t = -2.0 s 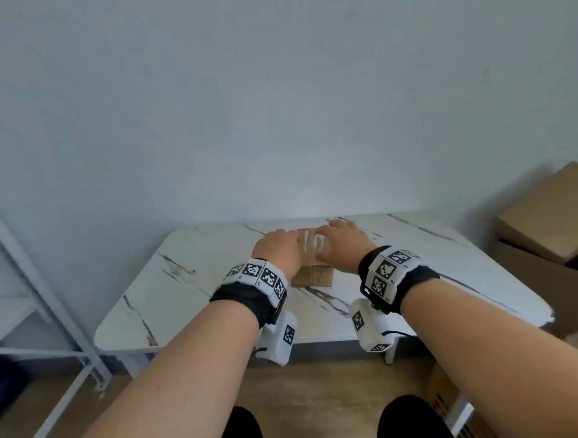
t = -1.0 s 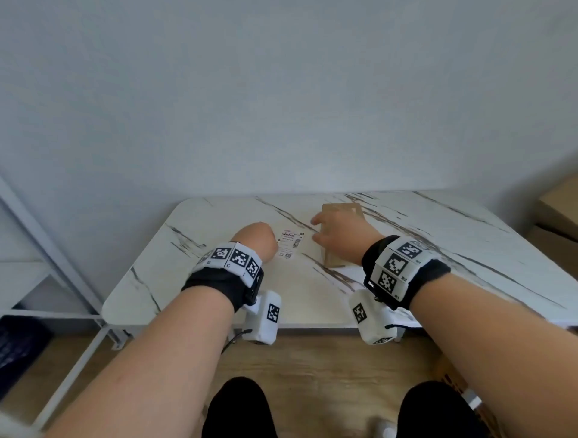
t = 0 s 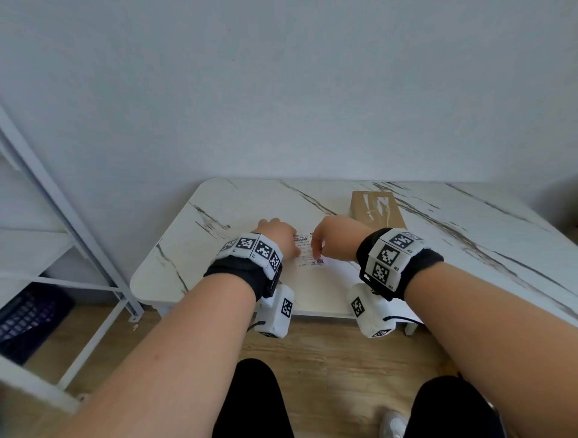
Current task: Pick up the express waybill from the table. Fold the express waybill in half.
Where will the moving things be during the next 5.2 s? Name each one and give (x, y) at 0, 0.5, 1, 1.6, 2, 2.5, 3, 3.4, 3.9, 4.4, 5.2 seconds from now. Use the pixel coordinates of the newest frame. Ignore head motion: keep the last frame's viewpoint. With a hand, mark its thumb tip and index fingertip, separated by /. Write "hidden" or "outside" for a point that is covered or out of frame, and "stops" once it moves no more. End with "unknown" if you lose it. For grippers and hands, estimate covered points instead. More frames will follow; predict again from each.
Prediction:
printed white express waybill: (308, 250) (308, 254) (326, 204) (347, 204) (353, 196) (361, 191) (363, 189) (369, 190) (374, 191) (369, 199) (371, 204)
left hand: (299, 247)/(292, 238) (297, 253)/(293, 234) (317, 199)/(310, 185) (344, 187)/(347, 177) (344, 182)/(349, 180) (374, 200)/(375, 196) (370, 199)/(372, 196) (379, 196)/(380, 196) stops
right hand: (326, 243)/(315, 256) (320, 245)/(313, 233) (347, 217)/(346, 209) (381, 204)/(377, 206) (379, 202)/(377, 208) (381, 205)/(371, 212) (375, 204)/(372, 208) (380, 203)/(376, 209) stops

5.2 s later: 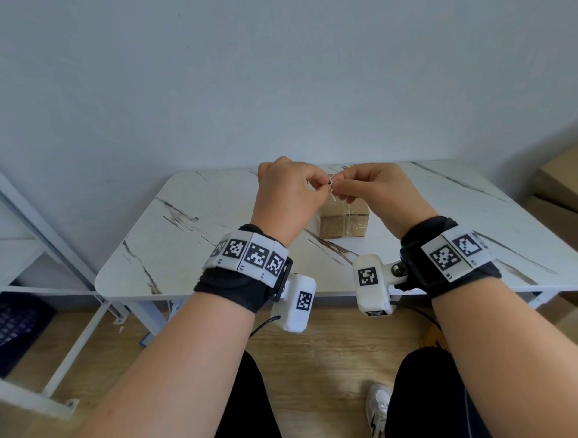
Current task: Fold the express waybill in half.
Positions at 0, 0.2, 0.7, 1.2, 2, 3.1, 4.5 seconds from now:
printed white express waybill: (331, 185) (333, 184) (327, 201) (329, 182) (329, 185) (328, 190) (325, 157)
left hand: (333, 176)/(332, 177) (333, 176)/(333, 178) (326, 178)/(331, 183) (324, 176)/(329, 185) (320, 184)/(317, 195) (317, 181)/(321, 186) (294, 159)/(303, 163)
right hand: (334, 185)/(329, 187) (336, 184)/(331, 188) (333, 184)/(330, 188) (331, 183)/(328, 189) (328, 181)/(330, 191) (325, 184)/(323, 190) (391, 171)/(384, 176)

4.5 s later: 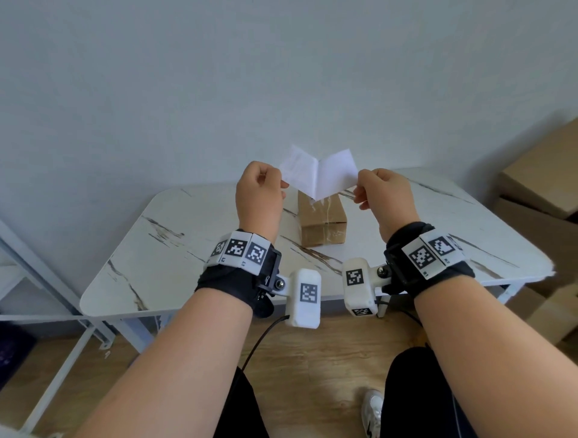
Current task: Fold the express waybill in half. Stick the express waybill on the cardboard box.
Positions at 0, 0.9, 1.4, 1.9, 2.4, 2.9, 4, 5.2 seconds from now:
printed white express waybill: (300, 171) (298, 166) (318, 187) (316, 184) (309, 186) (314, 190) (321, 194) (319, 192)
blank white backing paper: (337, 172) (385, 206) (376, 211) (349, 224) stops
left hand: (271, 173)/(279, 177) (293, 168)/(300, 171) (303, 167)/(310, 171) (304, 164)/(309, 169) (298, 164)/(305, 172) (303, 163)/(307, 162) (315, 198)/(311, 206) (315, 197)/(311, 207)
right hand: (361, 181)/(356, 186) (401, 208)/(393, 213) (381, 216)/(388, 219) (327, 193)/(335, 195) (324, 191)/(325, 194) (327, 191)/(327, 194) (330, 206)/(336, 183) (329, 204)/(334, 187)

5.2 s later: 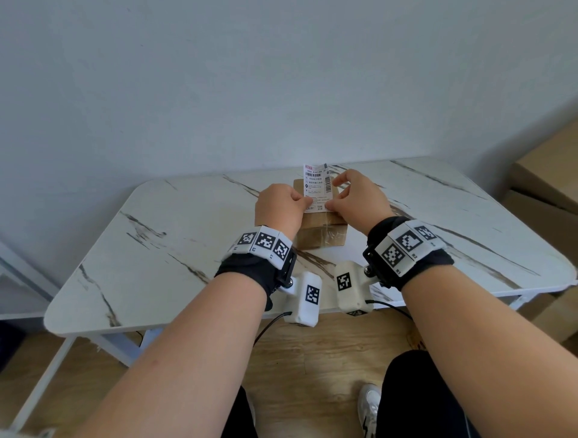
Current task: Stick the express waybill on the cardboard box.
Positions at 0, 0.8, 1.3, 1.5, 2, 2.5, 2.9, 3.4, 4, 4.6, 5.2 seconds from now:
printed white express waybill: (317, 188) (315, 188) (316, 191) (315, 192) (316, 196) (315, 199) stops
left hand: (312, 194)/(308, 204) (312, 197)/(304, 206) (309, 199)/(311, 198) (311, 204)/(308, 201) (312, 205)/(310, 201) (313, 209)/(313, 200) (311, 209)/(312, 195) (313, 206)/(311, 191) (310, 209)/(307, 189) (309, 208)/(299, 189) (310, 211)/(300, 192)
right hand: (328, 201)/(334, 182) (329, 202)/(333, 182) (333, 202)/(332, 185) (325, 204)/(335, 185) (333, 208)/(334, 188) (331, 203)/(318, 198) (333, 197)/(320, 189) (325, 195)/(324, 182) (327, 194)/(322, 182) (327, 202)/(319, 192) (323, 208)/(323, 193)

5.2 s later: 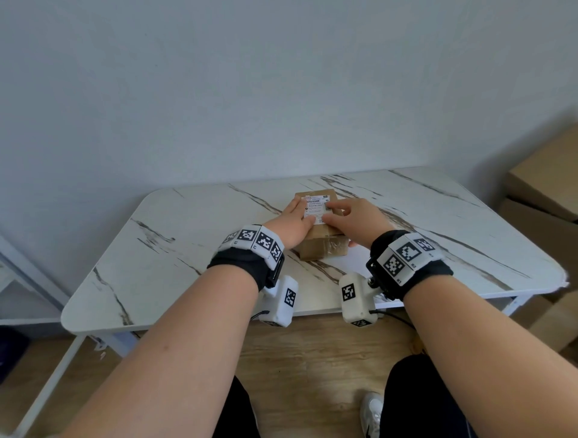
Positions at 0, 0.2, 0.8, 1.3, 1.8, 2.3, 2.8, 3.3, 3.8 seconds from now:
small brown cardboard box: (322, 225) (322, 225) (322, 225) (322, 225) (322, 225) (322, 225) (316, 222) (305, 202) (305, 200)
printed white express waybill: (317, 209) (317, 209) (317, 208) (315, 208) (315, 209) (316, 210) (311, 207) (303, 189) (302, 187)
left hand: (311, 218)/(302, 200) (311, 218)/(301, 200) (314, 217)/(304, 205) (316, 218)/(309, 201) (310, 222)/(312, 215) (315, 229)/(312, 215) (303, 227)/(307, 222) (285, 210)/(298, 204) (288, 203)/(297, 187)
right hand: (324, 214)/(324, 200) (328, 215)/(323, 201) (327, 202)/(323, 190) (323, 214)/(324, 196) (324, 214)/(324, 197) (334, 214)/(326, 201) (328, 220)/(328, 214) (317, 201)/(313, 193) (320, 196)/(321, 186)

